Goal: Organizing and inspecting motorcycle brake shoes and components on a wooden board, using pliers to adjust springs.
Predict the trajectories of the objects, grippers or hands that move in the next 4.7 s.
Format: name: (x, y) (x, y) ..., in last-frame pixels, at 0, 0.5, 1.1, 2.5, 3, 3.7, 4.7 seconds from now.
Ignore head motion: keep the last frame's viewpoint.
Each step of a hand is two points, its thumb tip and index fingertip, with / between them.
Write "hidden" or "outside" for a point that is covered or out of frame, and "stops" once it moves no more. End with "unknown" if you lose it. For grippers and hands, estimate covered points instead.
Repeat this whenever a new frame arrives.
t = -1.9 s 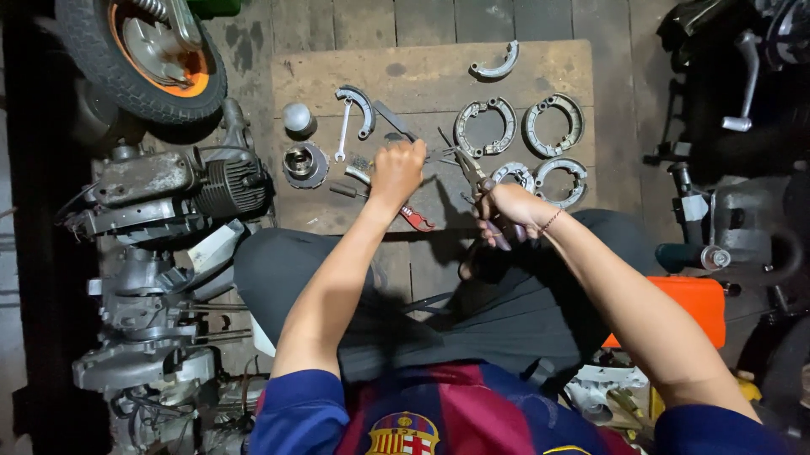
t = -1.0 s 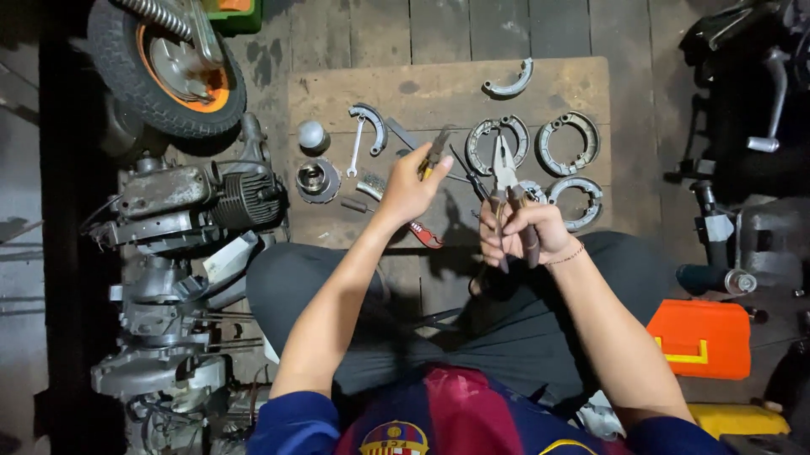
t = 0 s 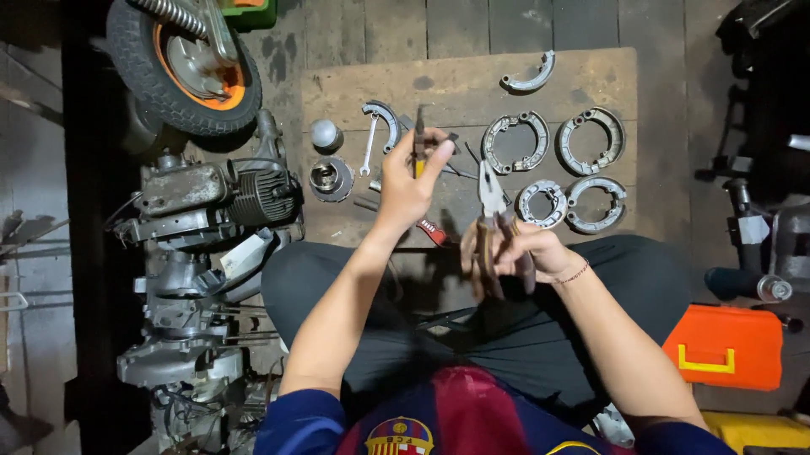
yellow-handled bent-nose pliers: (419, 149) (423, 144) (429, 148) (443, 156) (447, 156) (452, 158) (464, 168)
brown-handled combination pliers: (494, 212) (516, 189) (510, 197) (497, 199) (496, 199) (501, 197) (500, 194)
small dark metal clip: (453, 136) (459, 140) (463, 143) hidden hidden hidden (484, 144)
left hand: (450, 148)/(447, 142) (458, 151)/(453, 148) (456, 152)/(454, 152) (460, 158)/(453, 161) (464, 162)/(453, 163) (469, 165)/(458, 161) (471, 172)/(470, 178)
right hand: (509, 257)/(476, 240) (499, 215)/(487, 200) (496, 235)/(487, 236) (499, 227)/(499, 198) (501, 224)/(504, 197) (503, 226)/(503, 222) (487, 233)/(489, 235)

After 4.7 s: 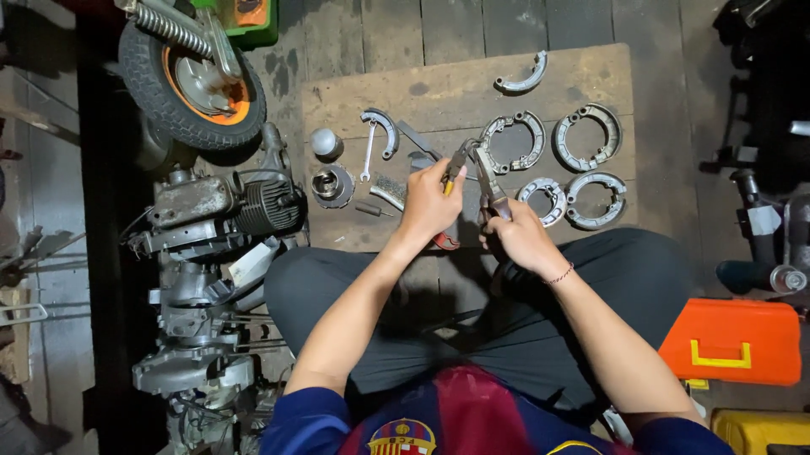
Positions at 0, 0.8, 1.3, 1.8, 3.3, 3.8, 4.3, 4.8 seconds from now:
left hand: (461, 173)/(460, 179) (455, 178)/(446, 181) (468, 186)/(463, 163) (457, 166)/(443, 162) (447, 185)/(441, 174) (454, 182)/(449, 185) (450, 183)/(444, 189) (450, 185)/(443, 191)
right hand: (480, 232)/(484, 234) (471, 232)/(473, 238) (476, 223)/(476, 227) (474, 223)/(474, 229) (485, 223)/(481, 228) (486, 217)/(489, 225) (490, 212)/(491, 221) (489, 217)/(492, 214)

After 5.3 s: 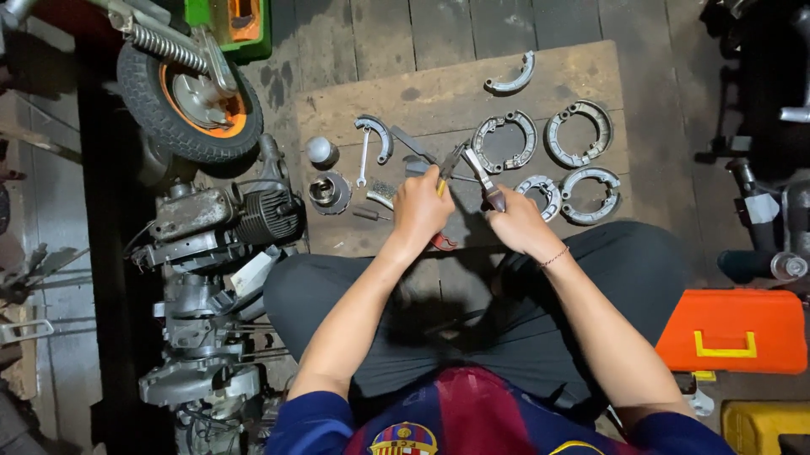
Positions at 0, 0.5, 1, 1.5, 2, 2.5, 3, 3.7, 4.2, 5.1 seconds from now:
yellow-handled bent-nose pliers: (447, 169) (446, 172) (443, 173) (433, 158) (437, 161) (442, 167) (444, 169) stops
small dark metal clip: (462, 147) (461, 148) (459, 149) (442, 125) (451, 126) (460, 136) (462, 138) (465, 140) (465, 144) (466, 146)
left hand: (442, 186)/(435, 187) (444, 189)/(438, 195) (442, 186)/(437, 194) (446, 166)/(444, 184) (450, 166)/(447, 188) (450, 174)/(446, 192) (450, 174)/(446, 191) (452, 176)/(449, 188) stops
right hand: (491, 217)/(491, 212) (491, 214)/(491, 218) (485, 214)/(485, 214) (490, 219)/(482, 207) (497, 217)/(497, 208) (498, 216)/(496, 193) (497, 218)/(494, 192) (496, 217)/(489, 201) (495, 217)/(490, 202) (489, 221)/(494, 227)

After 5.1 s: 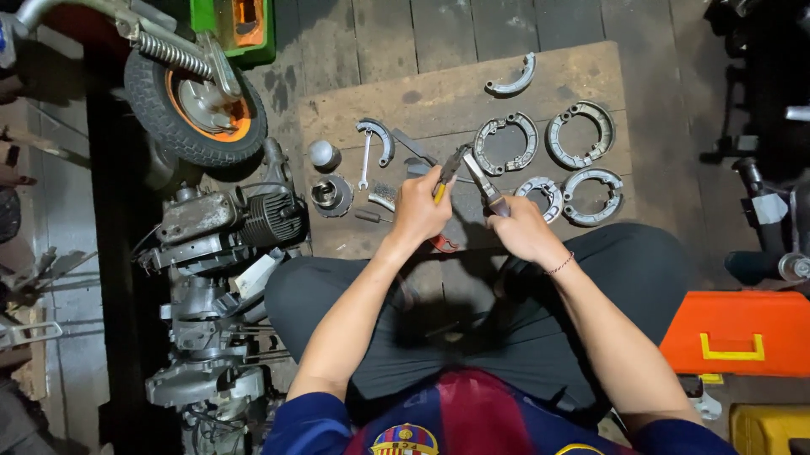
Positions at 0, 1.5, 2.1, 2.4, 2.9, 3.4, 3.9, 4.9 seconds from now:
yellow-handled bent-nose pliers: (445, 174) (444, 174) (438, 169) (441, 166) (447, 171) (440, 165) (429, 170) (346, 148)
brown-handled combination pliers: (489, 193) (485, 191) (491, 189) (499, 183) (502, 182) (501, 181) (520, 166) (449, 205)
small dark metal clip: (464, 148) (460, 147) (454, 138) (452, 134) (463, 140) hidden hidden hidden
left hand: (451, 183)/(445, 190) (456, 178)/(446, 191) (452, 174)/(446, 189) (459, 174)/(452, 194) (462, 176)/(456, 195) (457, 172)/(450, 188) (444, 158)/(437, 180) (360, 140)/(366, 143)
right hand: (488, 222)/(494, 228) (484, 221)/(487, 221) (492, 222)/(491, 217) (492, 221)/(489, 214) (497, 217)/(492, 208) (492, 216)/(484, 210) (508, 189)/(499, 186) (453, 215)/(472, 199)

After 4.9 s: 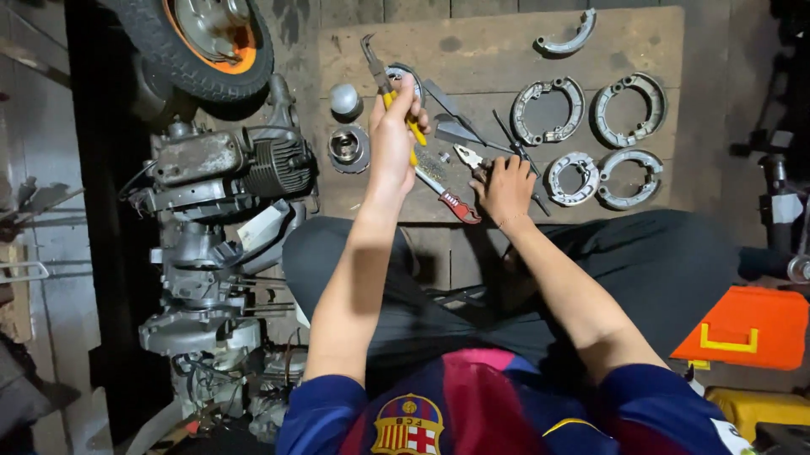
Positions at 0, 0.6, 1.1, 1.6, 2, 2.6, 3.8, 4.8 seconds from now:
yellow-handled bent-nose pliers: (386, 91) (391, 91) (426, 106) (395, 182) (396, 179) (436, 154) (426, 117) (460, 128)
single curved brake shoe: (572, 43) (572, 43) (572, 43) (577, 33) (578, 29) (585, 21) (487, 115) (506, 138)
small dark metal clip: hidden hidden (491, 113) hidden hidden hidden hidden (528, 92)
left hand: (406, 83)/(410, 88) (411, 81)/(414, 96) (446, 105)/(422, 105) (454, 180)/(436, 170) (453, 184)/(434, 168) (435, 155)/(423, 153) (462, 108)/(455, 111) (503, 142)/(482, 138)
right hand: (474, 180)/(498, 166) (448, 159)/(444, 152) (491, 123)/(494, 119) (539, 68)/(541, 62) (542, 56)/(541, 52) (583, 29)/(587, 25) (533, 110)/(531, 104) (533, 100)/(538, 98)

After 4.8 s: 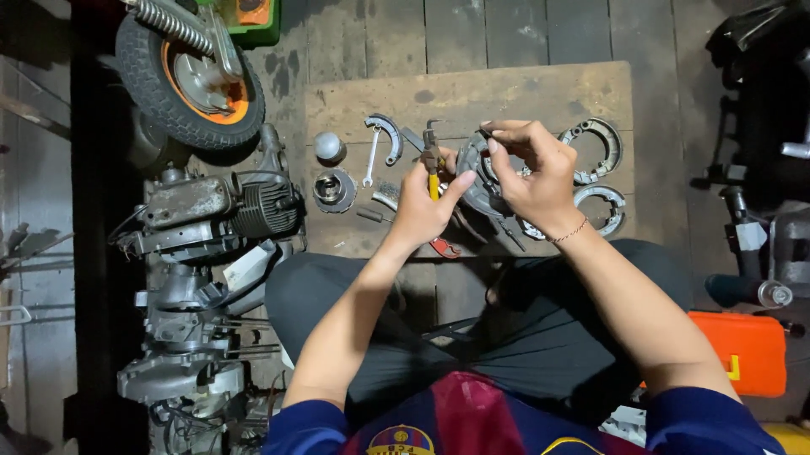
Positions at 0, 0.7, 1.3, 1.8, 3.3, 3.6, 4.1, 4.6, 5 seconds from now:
yellow-handled bent-nose pliers: (432, 164) (434, 169) (441, 201) (443, 216) (445, 215) (443, 215) (445, 214) (445, 185) (419, 159)
single curved brake shoe: (470, 171) (471, 174) (477, 179) (472, 186) (468, 185) (467, 185) (470, 189) (470, 178) (489, 155)
left hand: (470, 176)/(451, 173) (474, 178)/(454, 175) (461, 175)/(463, 174) (465, 189)/(460, 186) (471, 197)/(455, 190) (466, 196)/(454, 193) (472, 197)/(456, 199) (473, 183)/(460, 179) (441, 161)/(410, 154)
right hand: (490, 139)/(495, 137) (483, 155)/(505, 113) (491, 180)/(499, 125) (485, 194)/(495, 135) (481, 194)/(483, 160) (483, 199)/(482, 163) (486, 205)/(484, 172) (478, 176)/(482, 151) (508, 141)/(513, 116)

